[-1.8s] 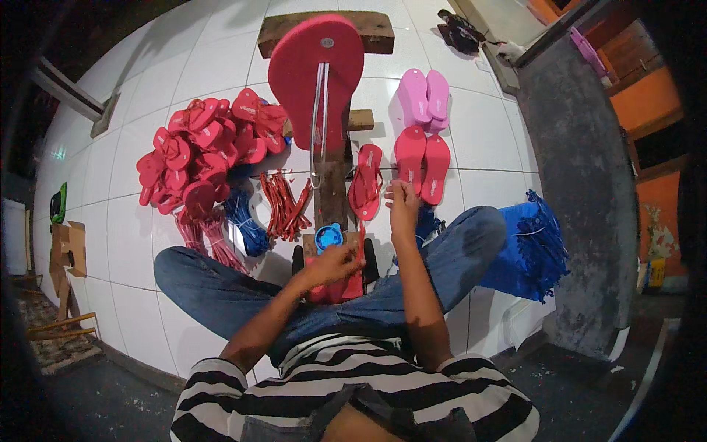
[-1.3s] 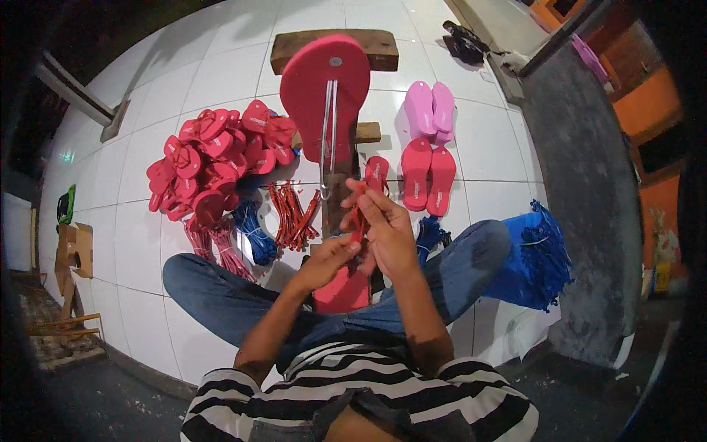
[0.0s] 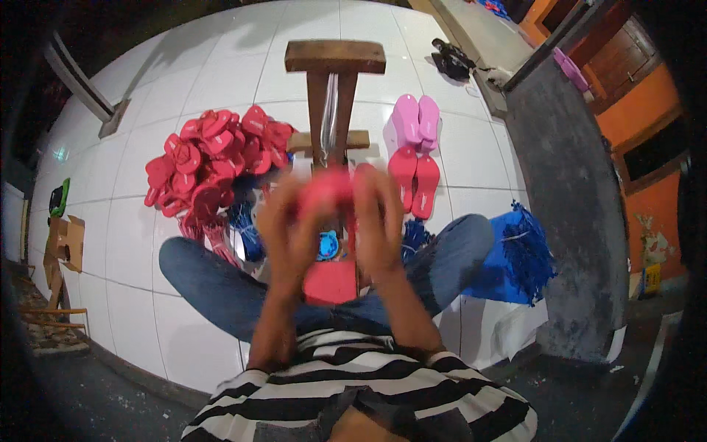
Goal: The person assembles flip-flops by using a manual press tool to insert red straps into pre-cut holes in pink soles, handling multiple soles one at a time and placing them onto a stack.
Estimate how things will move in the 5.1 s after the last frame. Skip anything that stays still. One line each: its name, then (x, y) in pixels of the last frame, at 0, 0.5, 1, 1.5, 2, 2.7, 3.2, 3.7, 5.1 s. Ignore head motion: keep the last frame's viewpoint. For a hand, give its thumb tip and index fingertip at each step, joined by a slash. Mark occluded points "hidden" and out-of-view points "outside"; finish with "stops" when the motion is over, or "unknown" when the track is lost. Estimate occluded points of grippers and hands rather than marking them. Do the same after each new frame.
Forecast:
pink flip-flop sole: (327, 197) (321, 216) (380, 202) (351, 205) (360, 157) (346, 104) (346, 104) (346, 104) (347, 127)
red flip-flop strap: (349, 230) (335, 236) (347, 254) (341, 242) (334, 226) (317, 186) (316, 218) (329, 184) (326, 159)
left hand: (322, 193)/(316, 184) (326, 204)/(312, 187) (302, 225)/(292, 199) (312, 210)/(316, 192) (327, 145)/(302, 130) (323, 207)/(320, 201) (310, 235)/(310, 231) (322, 173)/(314, 167) (328, 92)/(344, 93)
right hand: (355, 193)/(346, 179) (336, 244)/(332, 248) (402, 209)/(390, 188) (351, 207)/(358, 186) (348, 177)/(386, 134) (324, 201)/(328, 198) (348, 212)/(342, 207) (347, 177)/(342, 155) (356, 122)/(376, 83)

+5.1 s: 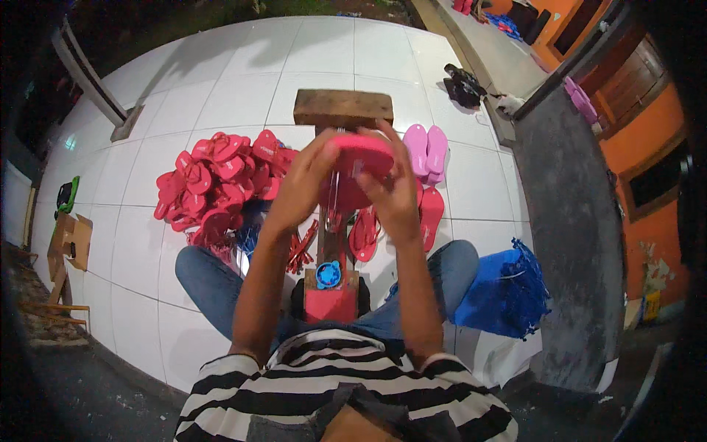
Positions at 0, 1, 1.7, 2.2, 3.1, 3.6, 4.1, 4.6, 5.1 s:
pink flip-flop sole: (356, 168) (332, 254) (325, 252) (317, 244) (315, 205) (323, 195) (331, 137) stops
red flip-flop strap: (333, 208) (326, 281) (313, 281) (310, 289) (301, 310) (287, 309) (301, 253) (312, 212) (320, 216)
left hand: (337, 145)/(352, 142) (322, 229)/(315, 214) (322, 252)/(318, 235) (324, 278)/(293, 251) (329, 217)/(291, 177) (331, 188)/(308, 152) (339, 142)/(308, 113) (303, 175)/(277, 150) (328, 267)/(346, 249)
right hand: (362, 173)/(384, 133) (339, 257)/(358, 241) (342, 279)/(349, 266) (348, 245)/(357, 235) (348, 236)/(359, 231) (344, 220)/(358, 217) (352, 171)/(362, 169) (331, 212)/(342, 197) (328, 269)/(325, 260)

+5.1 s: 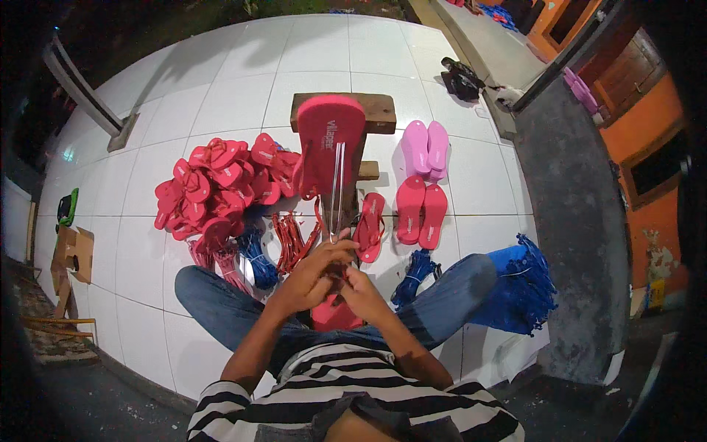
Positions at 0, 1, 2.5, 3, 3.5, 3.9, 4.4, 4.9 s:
pink flip-flop sole: (329, 144) (333, 145) (327, 217) (325, 239) (340, 300) (327, 289) (292, 300) (297, 268)
red flip-flop strap: (323, 223) (327, 223) hidden hidden hidden (333, 256) (303, 308) (299, 252)
left hand: (333, 277)/(351, 258) (340, 134)/(321, 106) (325, 224)/(307, 211) (323, 239)/(306, 228) (340, 294)/(325, 282) (340, 287)/(322, 277) (284, 270)/(280, 264) (282, 296)/(281, 277)
right hand: (333, 277)/(330, 268) (346, 236)/(345, 251) (359, 218)/(348, 202) (354, 232)/(343, 222) (367, 294)/(363, 275) (342, 286)/(360, 268) (323, 304)/(324, 300) (357, 247)/(384, 235)

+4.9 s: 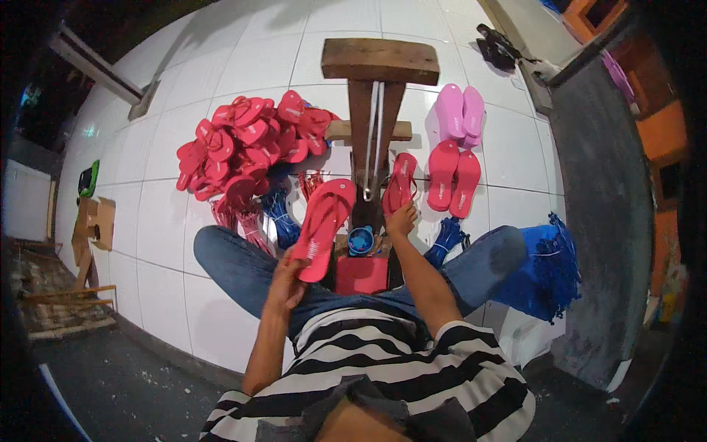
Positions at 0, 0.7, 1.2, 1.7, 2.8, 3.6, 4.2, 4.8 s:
pink flip-flop sole: (321, 229) (318, 188) (335, 192) (318, 187) hidden hidden hidden hidden
red flip-flop strap: (325, 212) (320, 171) (336, 176) hidden hidden hidden hidden hidden
pink flip-flop with red strap: (400, 186) (356, 240) (326, 212) (305, 186) (221, 181) stops
pink flip-flop sole: (442, 175) (442, 175) (442, 175) (442, 175) (434, 172) (378, 226) (364, 202) (371, 108)
left hand: (304, 258)/(304, 238) (313, 216)/(318, 206) (308, 242)/(324, 232) (313, 231)/(312, 226) (345, 231)/(347, 227) (368, 248)/(380, 231) (359, 229)/(346, 206) (379, 114)/(323, 66)
right hand: (385, 210)/(414, 199) (378, 301)/(403, 258) (338, 276)/(365, 227) (325, 248)/(350, 197) (419, 184)/(444, 183) (388, 253)/(399, 223) (384, 222)/(394, 199) (398, 136)/(437, 107)

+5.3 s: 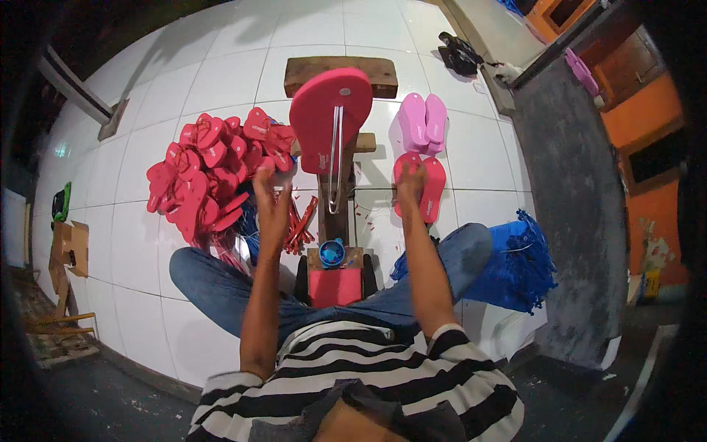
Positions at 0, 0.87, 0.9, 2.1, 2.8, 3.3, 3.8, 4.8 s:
pink flip-flop sole: (432, 190) (372, 241) (368, 241) (338, 165) (338, 127) stops
pink flip-flop sole: (405, 182) (405, 182) (405, 182) (405, 182) (404, 182) (396, 175) (358, 249) (332, 209)
left hand: (292, 185)/(270, 166) (365, 242)/(357, 208) (358, 247)/(353, 216) (329, 174)/(302, 164) (301, 218)/(293, 208) (329, 224)/(321, 207) (351, 256)/(347, 238) (338, 222)/(303, 191)
right hand: (404, 162)/(417, 161) (349, 251)/(393, 229) (347, 255)/(390, 231) (354, 190)/(384, 147) (395, 192)/(415, 188) (375, 188)/(395, 188) (350, 263)/(378, 230) (347, 229)/(376, 190)

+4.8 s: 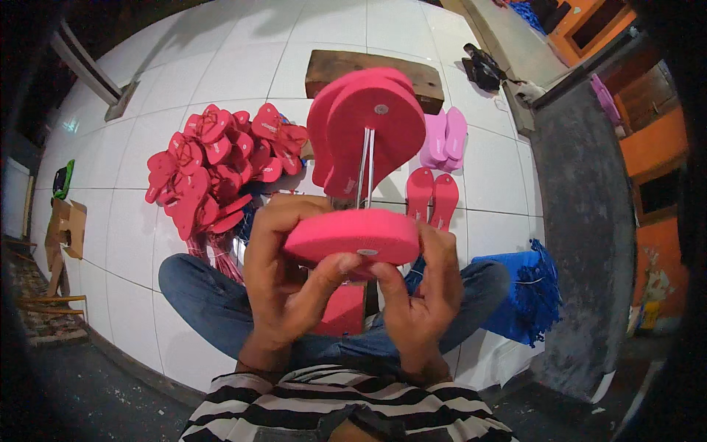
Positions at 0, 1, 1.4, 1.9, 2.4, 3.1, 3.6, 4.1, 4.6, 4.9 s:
pink flip-flop sole: (352, 240) (353, 209) (352, 188) (351, 145) stops
pink flip-flop sole: (443, 202) (443, 202) (443, 202) (443, 202) (440, 203) (367, 268) (353, 262) (367, 262) (360, 181) (365, 161)
left hand: (359, 260)/(319, 216) (368, 217)/(286, 78) (371, 177)/(287, 73) (312, 140)/(285, 104) (321, 254)/(318, 244) (335, 292)/(351, 272) (332, 273)/(327, 248) (350, 260)/(330, 222) (347, 174)/(280, 120) (361, 149)/(293, 65)
right hand: (366, 263)/(409, 222) (366, 238)/(430, 119) (374, 196)/(421, 120) (440, 155)/(436, 138) (430, 209)/(454, 216) (361, 290)/(398, 254) (358, 291)/(384, 257) (365, 266)/(437, 203) (366, 190)/(463, 132) (372, 160)/(439, 102)

